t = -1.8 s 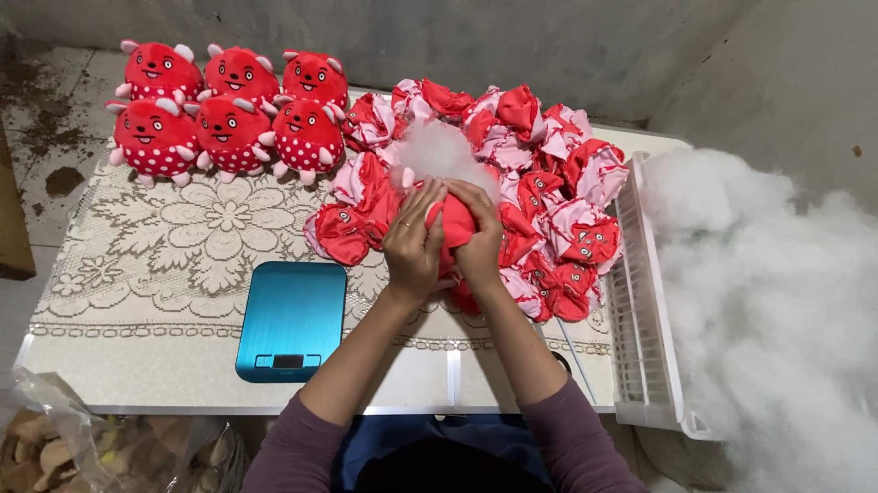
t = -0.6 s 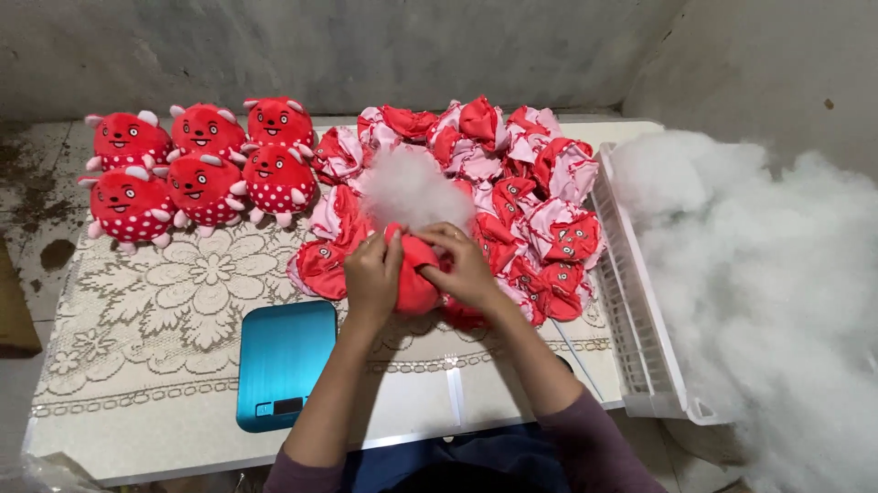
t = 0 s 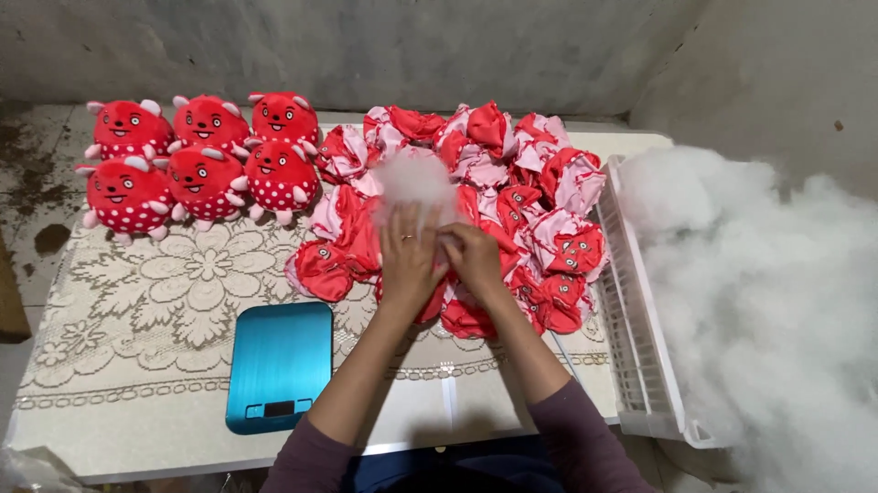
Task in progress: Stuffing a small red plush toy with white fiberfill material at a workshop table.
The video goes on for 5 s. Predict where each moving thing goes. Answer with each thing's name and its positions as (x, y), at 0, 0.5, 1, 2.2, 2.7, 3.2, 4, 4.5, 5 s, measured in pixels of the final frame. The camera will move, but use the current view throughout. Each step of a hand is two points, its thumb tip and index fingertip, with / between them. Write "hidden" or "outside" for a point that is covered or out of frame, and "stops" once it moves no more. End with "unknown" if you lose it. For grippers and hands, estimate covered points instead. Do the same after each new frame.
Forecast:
red polka-dot plush toy: (416, 285) (415, 289) (415, 286) (415, 258) (442, 258) (424, 237) (411, 230) (411, 233) (409, 241)
small white fiberfill clump: (414, 188) (428, 203) (417, 204) (420, 189) stops
left hand: (442, 265)/(436, 207) (439, 243)/(432, 234) (437, 264)/(424, 251) (396, 255)/(387, 211) (447, 273)/(436, 229) (405, 225)/(399, 185) (402, 221)/(402, 192) (404, 229)/(403, 196) (400, 234)/(395, 200)
right hand: (444, 244)/(437, 234) (469, 221)/(470, 207) (460, 238)/(443, 224) (410, 277)/(405, 261) (463, 243)/(453, 242) (431, 241)/(427, 232) (418, 223)/(408, 196) (411, 226)/(407, 206) (407, 231)/(403, 215)

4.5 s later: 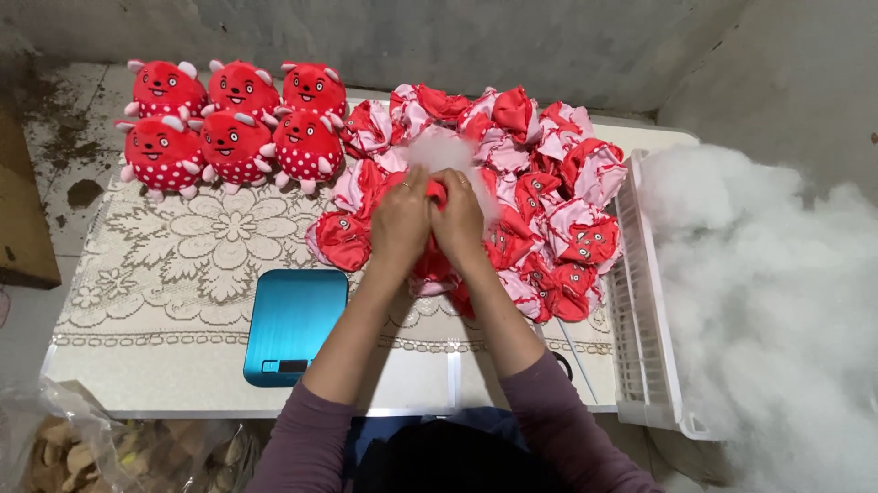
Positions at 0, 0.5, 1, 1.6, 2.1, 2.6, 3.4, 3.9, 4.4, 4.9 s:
red polka-dot plush toy: (431, 208) (428, 216) (401, 235) (415, 254) (426, 256) (425, 254) (421, 251) (411, 253) (399, 248) (423, 188)
small white fiberfill clump: (442, 153) (442, 153) (437, 167) (433, 171) (445, 177) (440, 183) (448, 186) (443, 185) (443, 156) (443, 156)
left hand: (424, 204)/(425, 172) (419, 209)/(418, 175) (403, 210)/(400, 198) (426, 232)/(420, 210) (442, 227)/(470, 208) (438, 224)/(449, 211) (426, 225)/(438, 196) (418, 227)/(428, 209) (393, 219)/(401, 209) (406, 183)/(400, 148)
right hand: (431, 201)/(429, 181) (427, 207)/(424, 190) (456, 194)/(445, 175) (438, 192)/(442, 175) (456, 173)/(465, 157) (466, 167)/(490, 126) (513, 153)/(521, 131) (454, 219)/(442, 214) (518, 174)/(513, 151) (424, 217)/(420, 206)

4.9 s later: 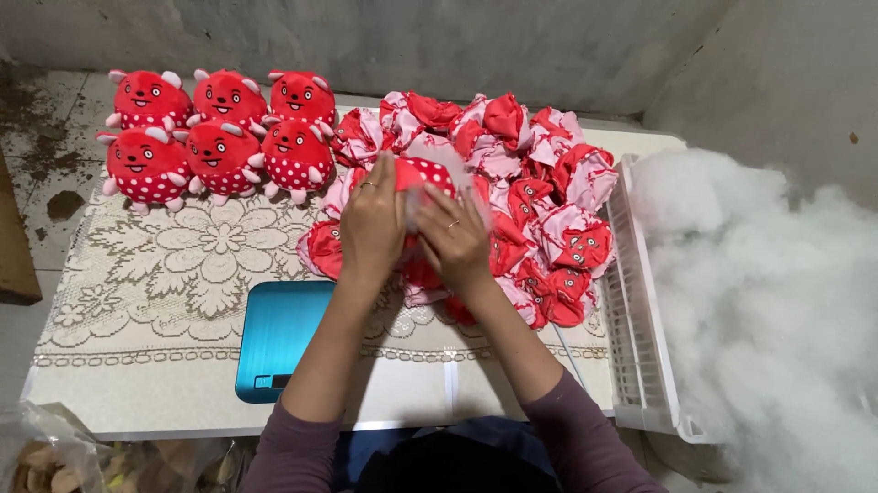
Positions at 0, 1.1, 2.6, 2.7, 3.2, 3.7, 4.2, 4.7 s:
red polka-dot plush toy: (416, 199) (424, 201) (432, 194) (432, 195) (423, 193) (434, 196) (423, 192) (437, 185)
left hand: (399, 195)/(392, 159) (407, 205)/(401, 139) (430, 213)/(411, 163) (439, 216)/(416, 172) (412, 202)/(406, 157) (434, 208)/(417, 164) (405, 192)/(408, 174) (450, 209)/(434, 162)
right hand: (417, 228)/(413, 218) (418, 204)/(413, 201) (446, 212)/(432, 170) (457, 211)/(432, 175) (429, 205)/(433, 174) (439, 195)/(442, 191) (418, 202)/(423, 192) (443, 185)/(450, 158)

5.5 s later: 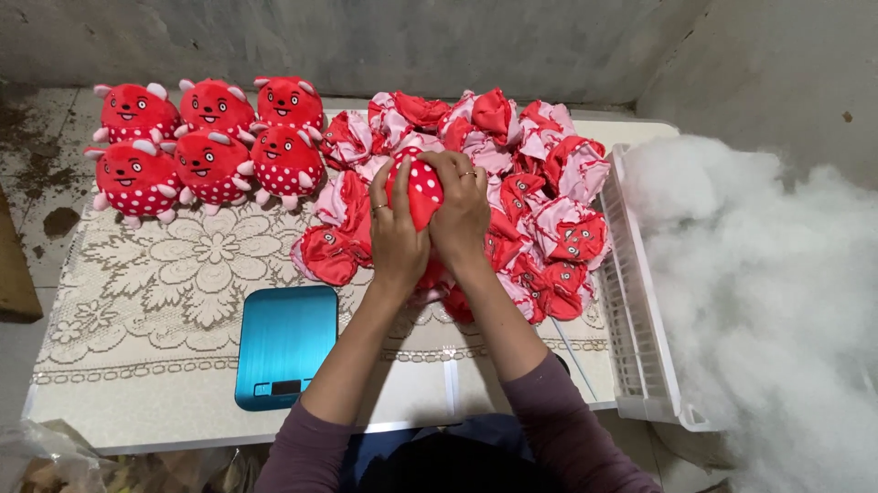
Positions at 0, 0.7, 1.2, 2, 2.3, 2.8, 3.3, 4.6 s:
red polka-dot plush toy: (418, 193) (378, 213) (417, 249) (418, 250) (417, 243) (387, 240) (411, 230) (420, 199)
small white fiberfill clump: hidden (421, 188) (422, 175) (433, 186) (425, 173) (425, 176) (412, 154) (412, 154)
left hand: (433, 202)/(407, 161) (382, 217)/(357, 145) (441, 241)/(440, 167) (422, 219)/(423, 196) (428, 224)/(412, 157) (377, 226)/(379, 180) (392, 207)/(381, 171) (408, 194)/(389, 155)
right hand: (429, 189)/(419, 157) (429, 240)/(439, 171) (441, 203)/(441, 197) (518, 158)/(531, 156) (449, 194)/(438, 201) (445, 219)/(427, 202) (427, 210)/(422, 202) (418, 212)/(412, 195)

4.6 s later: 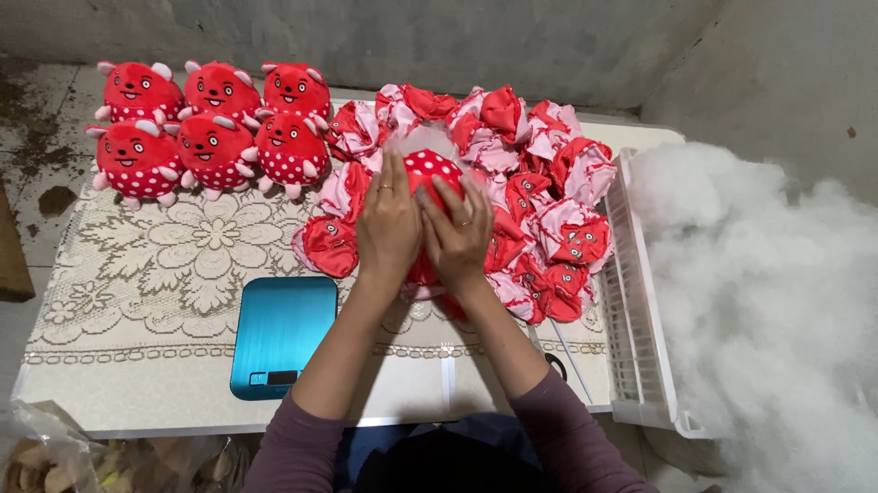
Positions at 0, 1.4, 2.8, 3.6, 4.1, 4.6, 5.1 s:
left hand: (415, 190)/(398, 150) (433, 213)/(428, 178) (419, 230)/(418, 162) (393, 204)/(396, 160) (410, 217)/(412, 146) (400, 213)/(408, 162) (429, 208)/(426, 160)
right hand: (424, 209)/(419, 191) (432, 178)/(430, 167) (427, 199)/(416, 184) (425, 202)/(421, 152) (419, 197)/(411, 182) (419, 206)/(451, 168) (451, 188)/(447, 173)

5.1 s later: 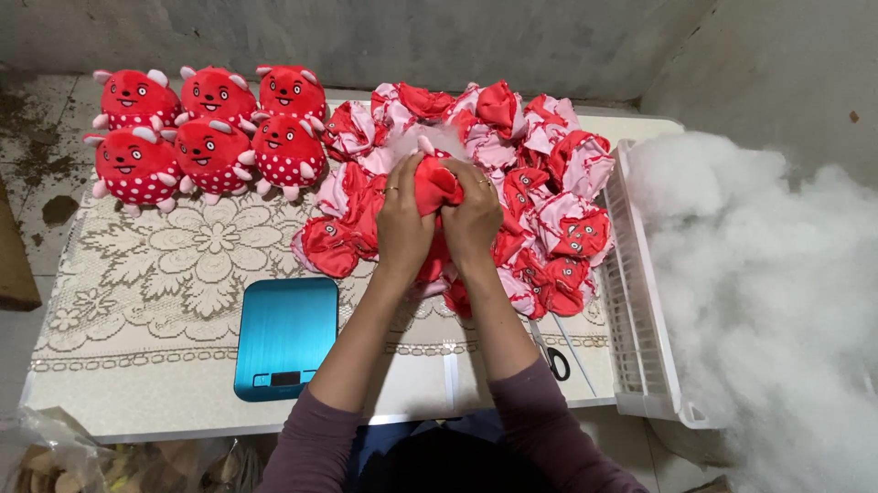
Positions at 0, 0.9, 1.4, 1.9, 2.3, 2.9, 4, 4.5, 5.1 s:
red polka-dot plush toy: (435, 185) (438, 173) (428, 177) (441, 177) (424, 180) (421, 181) (399, 230) (416, 244) (418, 249)
small white fiberfill clump: (429, 140) (429, 140) (429, 140) (429, 140) (429, 140) (429, 140) (424, 172) (421, 168) (412, 173)
left hand: (426, 204)/(421, 155) (426, 193)/(403, 133) (420, 197)/(433, 152) (424, 203)/(428, 163) (421, 192)/(422, 157) (410, 188)/(403, 148) (393, 225)/(403, 161) (422, 234)/(425, 185) (425, 223)/(432, 197)
right hand: (447, 184)/(443, 169) (428, 178)/(454, 156) (428, 199)/(434, 158) (443, 186)/(462, 155) (434, 194)/(436, 152) (428, 186)/(425, 158) (452, 205)/(444, 194) (447, 231)/(439, 182) (441, 210)/(431, 197)

